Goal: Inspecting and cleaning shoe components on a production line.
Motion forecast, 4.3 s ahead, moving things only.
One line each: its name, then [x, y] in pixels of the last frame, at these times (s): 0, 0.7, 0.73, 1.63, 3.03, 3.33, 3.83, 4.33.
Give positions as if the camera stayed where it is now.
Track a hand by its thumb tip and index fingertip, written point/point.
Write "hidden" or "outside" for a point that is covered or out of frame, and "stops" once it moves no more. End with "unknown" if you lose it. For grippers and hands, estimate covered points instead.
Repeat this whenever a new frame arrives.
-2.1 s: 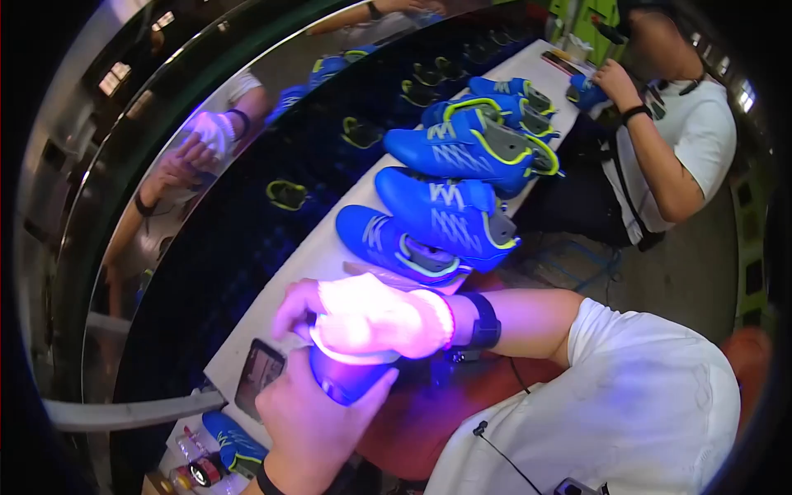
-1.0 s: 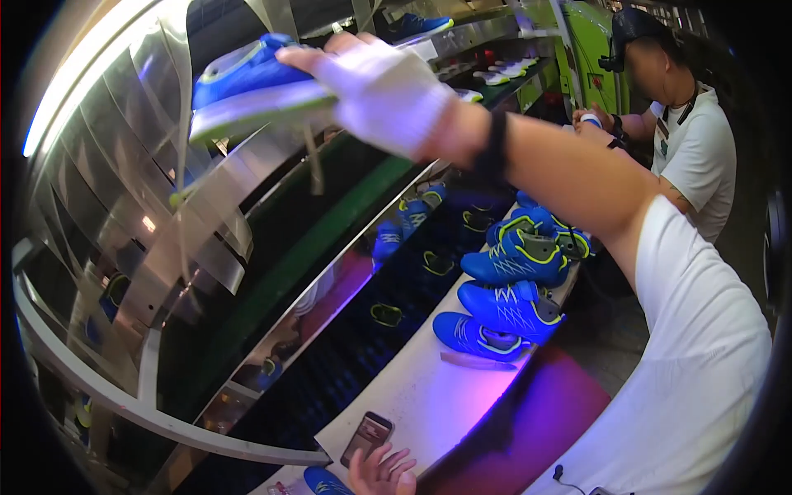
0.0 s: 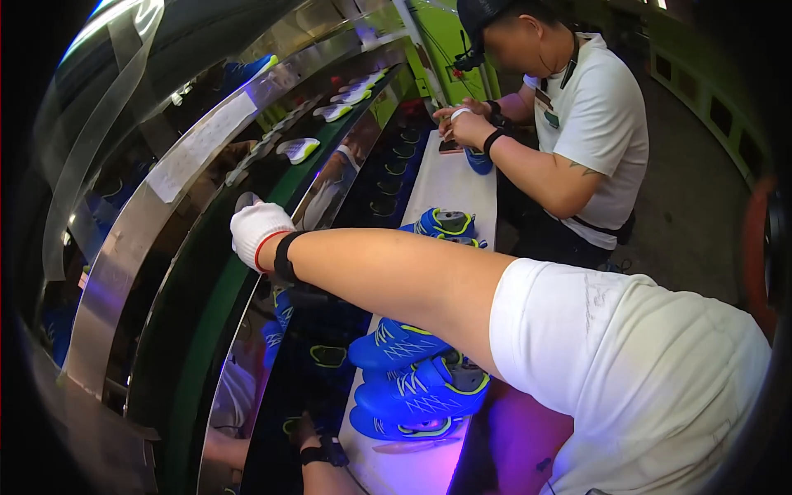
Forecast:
blue shoe upper: [297, 428] outside outside outside outside outside outside outside
white and green sole: [249, 203] [296, 444] [317, 460] outside outside outside outside outside
left hand: [308, 412]/[302, 423] outside/[350, 492] [373, 494]/[348, 488] outside outside outside outside outside
right hand: [248, 242]/[254, 233] [317, 454]/[306, 435] [337, 465]/[328, 447] outside outside outside outside outside

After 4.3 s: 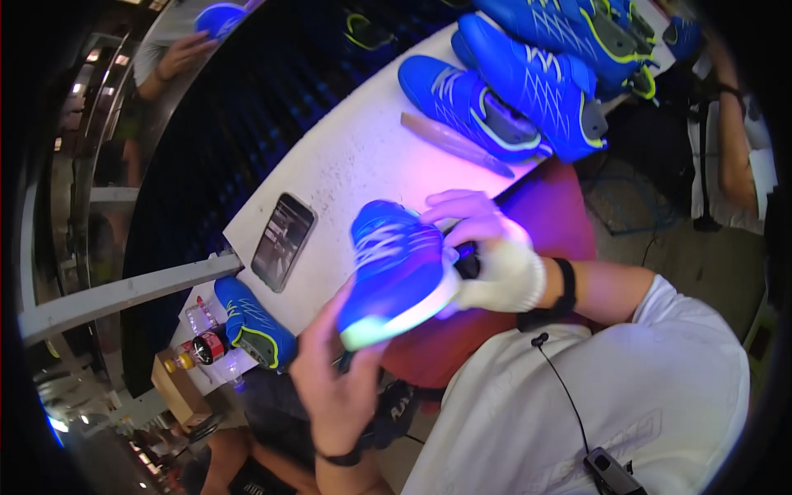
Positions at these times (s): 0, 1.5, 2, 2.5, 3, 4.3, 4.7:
blue shoe upper: [394, 270] [364, 254] [335, 234] [452, 250] [359, 255] hidden hidden
white and green sole: [408, 314] [413, 229] [346, 195] [462, 219] [394, 274] hidden hidden
left hand: [392, 337]/[352, 286] [419, 279]/[351, 215] [359, 229]/[318, 204] [471, 265]/[414, 199] [366, 303]/[316, 264] unknown
right hand: [439, 318]/[442, 252] [404, 303]/[344, 189] [263, 187]/[267, 186] [463, 210]/[372, 180] [428, 257]/[379, 188] unknown

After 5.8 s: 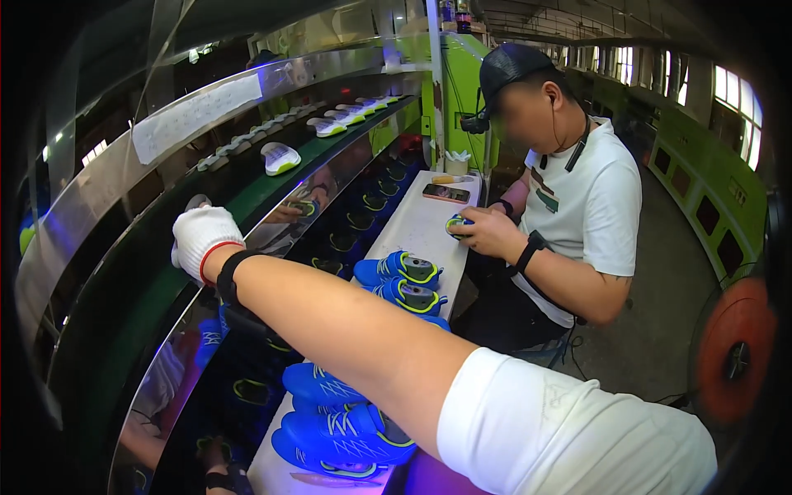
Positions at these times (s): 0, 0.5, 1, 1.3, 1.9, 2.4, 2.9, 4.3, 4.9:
blue shoe upper: [210, 448] [238, 466] [291, 492] outside outside outside outside outside outside
white and green sole: [198, 205] [185, 249] outside outside outside outside outside outside outside
left hand: [220, 440]/[211, 445] outside [309, 492]/[293, 494] outside outside outside outside outside outside
right hand: [184, 251]/[196, 241] [172, 316]/[175, 304] outside/[356, 494] outside/[368, 479] outside outside outside outside outside

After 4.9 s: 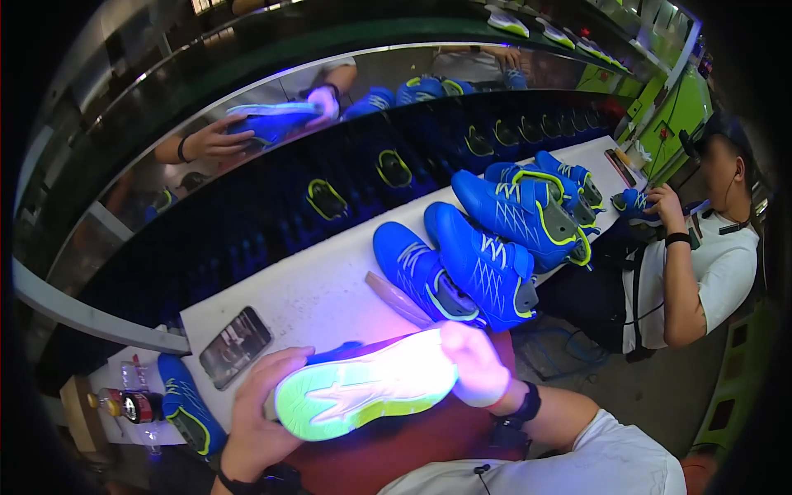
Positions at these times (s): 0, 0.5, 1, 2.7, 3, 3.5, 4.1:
blue shoe upper: [346, 356] [291, 362] [352, 367] hidden hidden hidden hidden
white and green sole: [369, 384] [348, 326] [361, 343] hidden hidden hidden hidden
blue shoe upper: [325, 199] [325, 199] [325, 199] [290, 216] [270, 235] [304, 347] [334, 321]
white and green sole: hidden hidden hidden hidden hidden [467, 5] [420, 342]
left hand: [333, 420]/[300, 359] [326, 395]/[282, 340] [379, 393]/[320, 347] [298, 227]/[264, 214] [269, 219]/[251, 225] [284, 359]/[285, 329] [347, 330]/[318, 296]
right hand: [441, 349]/[421, 341] [362, 260]/[341, 282] [358, 337]/[310, 315] [439, 21]/[446, 23] [435, 22]/[441, 16] [438, 21]/[443, 21] [447, 347]/[449, 311]

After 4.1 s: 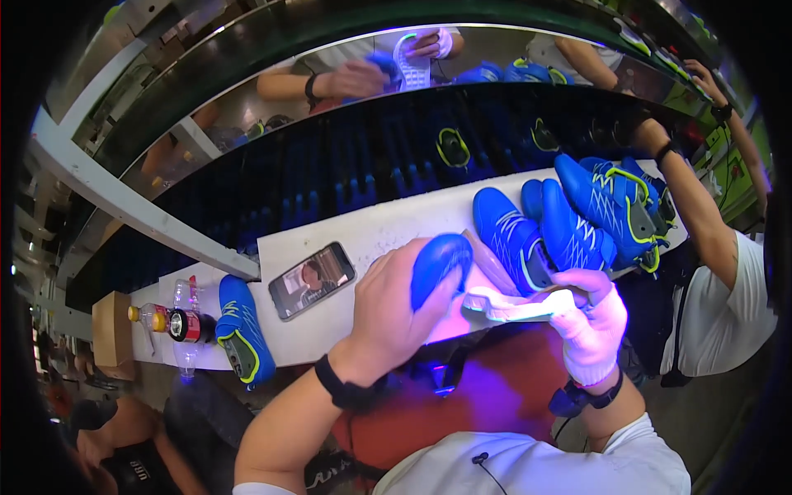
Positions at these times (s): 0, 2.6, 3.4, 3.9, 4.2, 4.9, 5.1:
blue shoe upper: [439, 270] [570, 319] [631, 318] [568, 327] [516, 333] [460, 332] [447, 335]
white and green sole: [520, 304] [470, 377] [492, 376] [463, 383] [456, 393] [402, 398] [398, 397]
right hand: [545, 314]/[551, 282] [463, 386]/[450, 344] [476, 398]/[466, 391] [451, 400]/[474, 376] [449, 407]/[489, 381] [419, 394]/[437, 364] [408, 392]/[433, 352]

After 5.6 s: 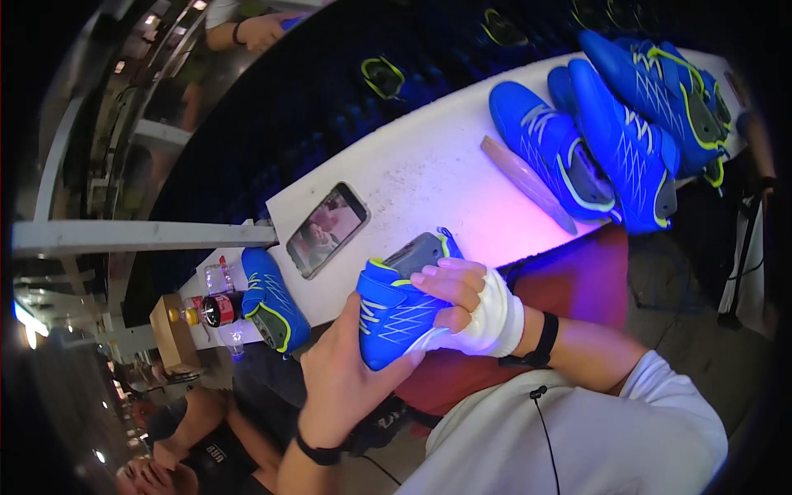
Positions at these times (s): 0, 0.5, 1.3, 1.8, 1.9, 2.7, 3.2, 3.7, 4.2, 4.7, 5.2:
blue shoe upper: [401, 307] [508, 285] [553, 249] [480, 219] [476, 222] [437, 267] [502, 342] [416, 307] hidden hidden hidden
white and green sole: [427, 340] [531, 349] [568, 288] [505, 265] [470, 256] [472, 241] [534, 363] [453, 345] hidden hidden hidden
left hand: [409, 357]/[357, 293] [510, 333]/[488, 309] [521, 297]/[513, 270] [448, 297]/[429, 214] [428, 300]/[400, 201] [484, 288]/[415, 226] [486, 356]/[478, 296] [407, 357]/[362, 298] [381, 340]/[321, 275] [357, 240]/[315, 197] [335, 117]/[309, 124]
right hand: [430, 329]/[444, 315] [520, 401]/[516, 324] [591, 303]/[587, 269] [575, 250]/[559, 237] [542, 241]/[530, 219] [436, 233]/[420, 217] [521, 391]/[504, 293] [488, 303]/[464, 253] unknown

